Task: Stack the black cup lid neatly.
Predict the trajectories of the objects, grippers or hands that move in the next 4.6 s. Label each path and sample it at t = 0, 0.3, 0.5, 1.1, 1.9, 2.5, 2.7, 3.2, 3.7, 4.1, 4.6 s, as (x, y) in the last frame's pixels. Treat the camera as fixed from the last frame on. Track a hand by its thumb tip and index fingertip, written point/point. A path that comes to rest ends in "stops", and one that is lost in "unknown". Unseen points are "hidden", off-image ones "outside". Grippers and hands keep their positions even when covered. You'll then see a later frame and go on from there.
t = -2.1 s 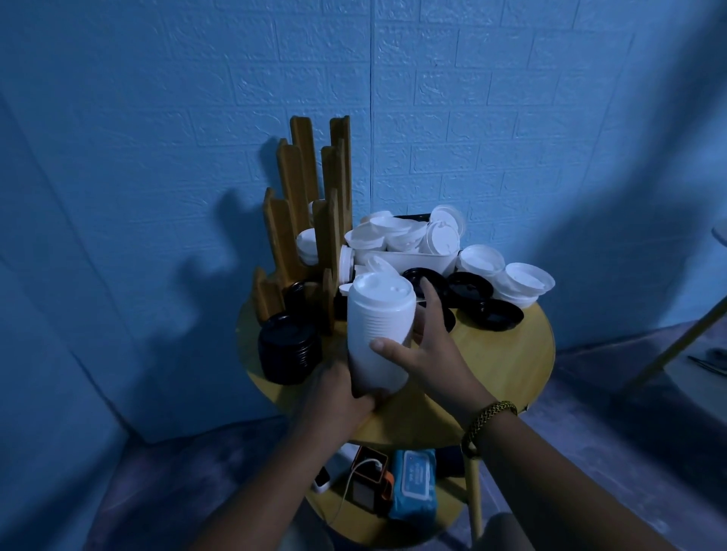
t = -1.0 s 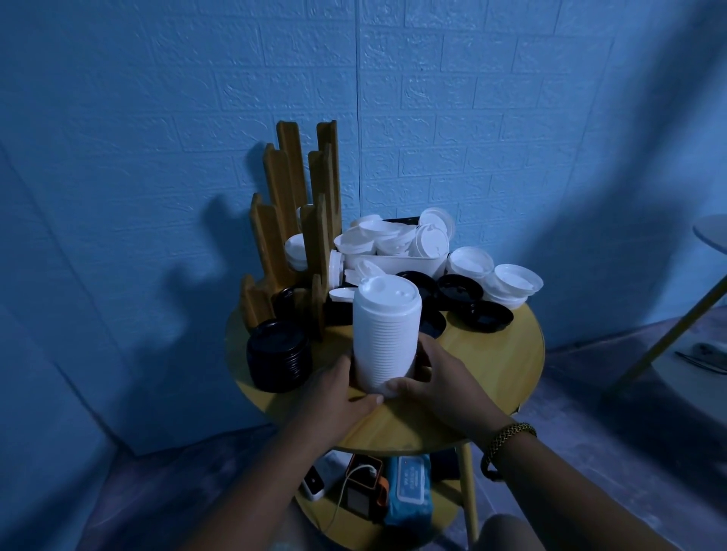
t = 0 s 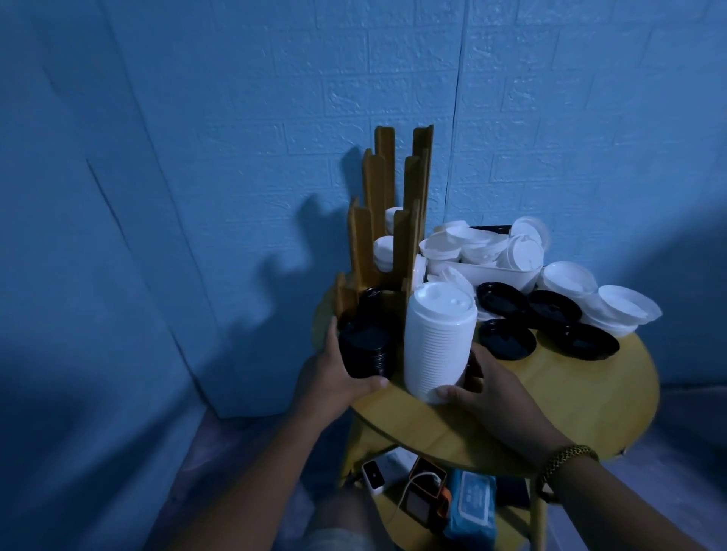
tall stack of white cup lids: (438, 341) (431, 336) (425, 336) (432, 324) (420, 329) (420, 329) (420, 329) (420, 329) (388, 329) (345, 322) (360, 317)
stack of black cup lids: (368, 347) (361, 354) (360, 361) (397, 393) (534, 397) (530, 382) (515, 381) (474, 377) (454, 374) (434, 370) (447, 368)
left hand: (392, 382)/(334, 313) (383, 388)/(338, 325) (378, 396)/(336, 331) (416, 443)/(377, 369) (548, 444)/(496, 358) (498, 413)/(467, 370) (486, 431)/(452, 377) (409, 390)/(382, 371) (406, 379)/(362, 338) (370, 366)/(323, 326) (385, 359)/(336, 317)
right hand: (437, 392)/(452, 341) (431, 385)/(446, 337) (426, 384)/(440, 336) (432, 378)/(446, 333) (536, 431)/(552, 367) (529, 414)/(551, 349) (517, 413)/(535, 345) (475, 412)/(491, 340) (454, 408)/(472, 338) (432, 399)/(449, 336) (445, 400)/(465, 333)

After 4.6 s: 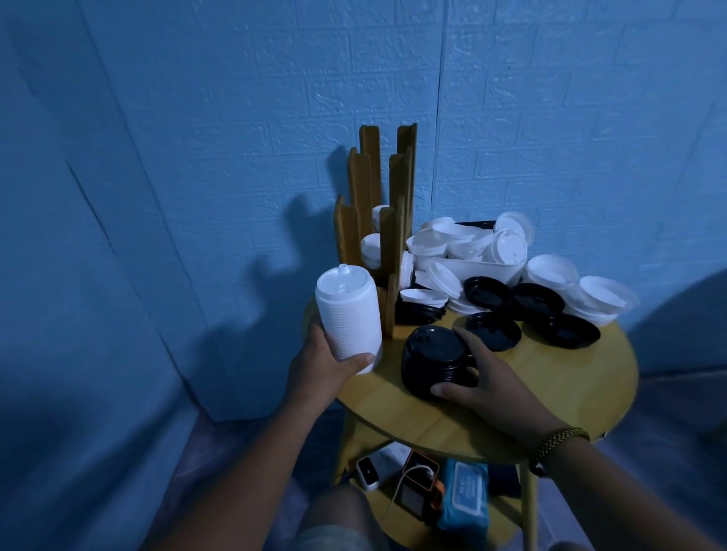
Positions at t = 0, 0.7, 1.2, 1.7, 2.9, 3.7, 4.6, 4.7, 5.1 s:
tall stack of white cup lids: (349, 314) (363, 320) (353, 318) stops
stack of black cup lids: (435, 361) (441, 362) (457, 362) (465, 361) (448, 361) (454, 362) (466, 360) stops
black cup lid: (494, 331) (494, 331) (494, 331) (494, 331) (508, 359) (466, 347) hidden hidden hidden
black cup lid: (568, 331) (568, 331) (568, 331) (568, 331) (568, 331) (568, 331) (568, 331) (577, 328) (519, 336)
left hand: (374, 354)/(325, 315) (376, 312)/(364, 275) (460, 381)/(435, 318) (480, 380)/(452, 329) (468, 381)/(436, 329) (479, 380)/(439, 328) (482, 383)/(450, 319) stops
right hand: (433, 392)/(451, 326) (439, 390)/(458, 325) (454, 390)/(468, 329) (523, 358)/(515, 324) (502, 377)/(504, 335) (452, 365)/(459, 322) (485, 346)/(489, 316) (527, 333)/(539, 311) (529, 345)/(516, 333)

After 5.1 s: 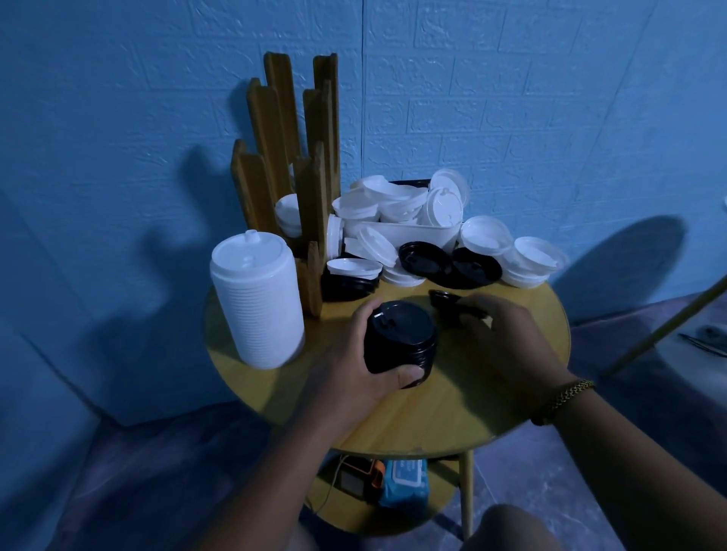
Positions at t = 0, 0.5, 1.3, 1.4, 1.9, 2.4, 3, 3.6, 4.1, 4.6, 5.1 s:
black cup lid: (457, 304) (450, 329) (465, 325) (464, 304) (407, 326) (405, 327) (403, 325) (403, 326) (396, 325) (393, 325) hidden
left hand: (423, 366)/(382, 293) (422, 368)/(380, 293) (423, 368)/(379, 293) (422, 369)/(379, 293) (423, 371)/(380, 306) (425, 370)/(382, 305) (414, 372)/(387, 305) (414, 369)/(390, 297) (408, 372)/(379, 302) (396, 371)/(377, 292) (413, 356)/(384, 291)
right hand: (467, 314)/(453, 302) (473, 308)/(468, 294) (451, 336)/(464, 294) (451, 308)/(464, 276) (396, 351)/(387, 304) (401, 353)/(386, 302) (394, 344)/(388, 308) (395, 346)/(389, 304) (383, 341)/(396, 290) (373, 335)/(400, 288) (444, 279)/(423, 282)

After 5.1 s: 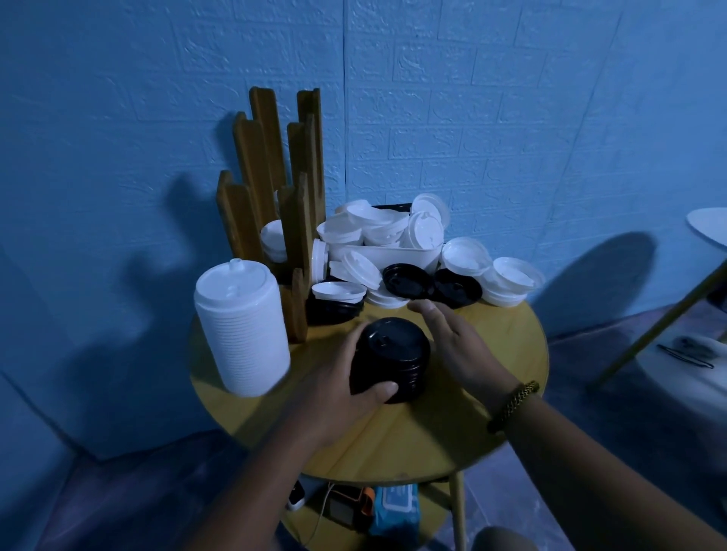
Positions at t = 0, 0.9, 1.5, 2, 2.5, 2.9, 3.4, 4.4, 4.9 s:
stack of black cup lids: (391, 359) (383, 359) (381, 357) (378, 362) (379, 360) stops
black cup lid: (457, 287) (448, 335) (457, 362) (391, 342) (388, 341) (382, 341) (381, 341) hidden hidden
black cup lid: (408, 281) (408, 281) (408, 281) (408, 281) (408, 281) (408, 281) (408, 281) (456, 347) (450, 338)
right hand: (424, 303)/(405, 306) (464, 315)/(465, 306) (449, 386)/(446, 331) (379, 373)/(377, 312) (382, 360)/(382, 314) (369, 354)/(381, 310) (365, 357)/(381, 321) (465, 320)/(462, 313) (432, 361)/(441, 312)

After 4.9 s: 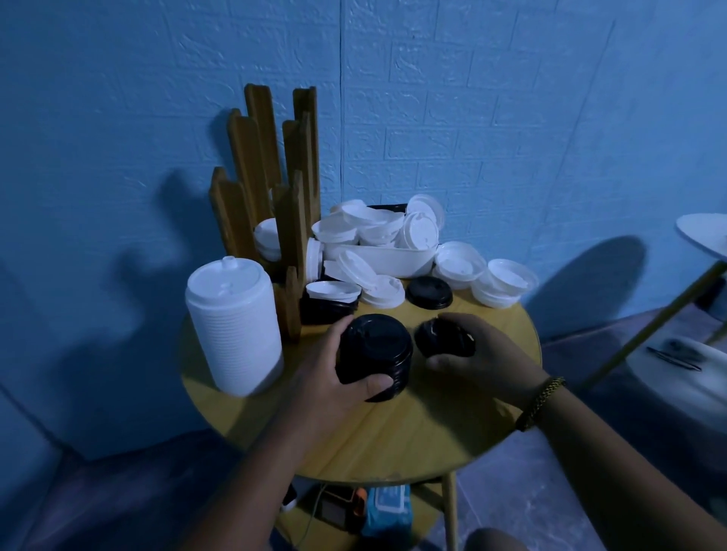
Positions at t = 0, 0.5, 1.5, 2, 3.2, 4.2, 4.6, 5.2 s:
black cup lid: (444, 339) (380, 342) hidden hidden hidden hidden hidden hidden
black cup lid: (428, 292) (428, 292) (426, 290) (431, 331) (440, 337) (381, 333) (378, 339) (371, 341)
right hand: (426, 361)/(436, 312) (369, 364)/(362, 313) (415, 314)/(417, 293) (422, 339)/(430, 338) (423, 348)/(452, 305) (371, 359)/(369, 307) (384, 363)/(356, 317) (363, 355)/(355, 317)

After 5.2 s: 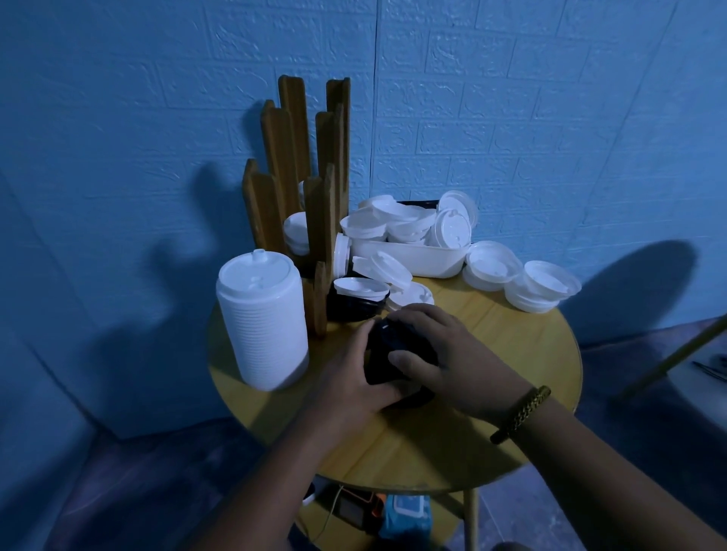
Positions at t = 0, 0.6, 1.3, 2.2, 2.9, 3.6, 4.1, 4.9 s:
stack of black cup lids: (396, 361) (385, 356) (375, 357) (379, 359) (384, 363) (383, 371) (385, 366) (383, 361)
black cup lid: (401, 342) (386, 332) hidden hidden hidden hidden hidden hidden
black cup lid: hidden hidden hidden (480, 313) (441, 301) (390, 343) hidden hidden
black cup lid: hidden hidden hidden (451, 317) (451, 317) (451, 317) (451, 317) (479, 372)
white cup lid: (361, 289) (361, 289) (359, 286) (479, 329) stops
left hand: (419, 379)/(386, 311) (410, 373)/(377, 307) (396, 377)/(360, 309) (399, 378)/(364, 309) (404, 384)/(371, 313) (404, 387)/(375, 320) (407, 378)/(373, 310) (402, 378)/(366, 309)
right hand: (392, 356)/(384, 316) (392, 326)/(383, 303) (385, 311)/(371, 291) (496, 313)/(507, 334) (420, 328)/(434, 270) (382, 357)/(369, 316) (414, 313)/(423, 283) (450, 391)/(494, 339)

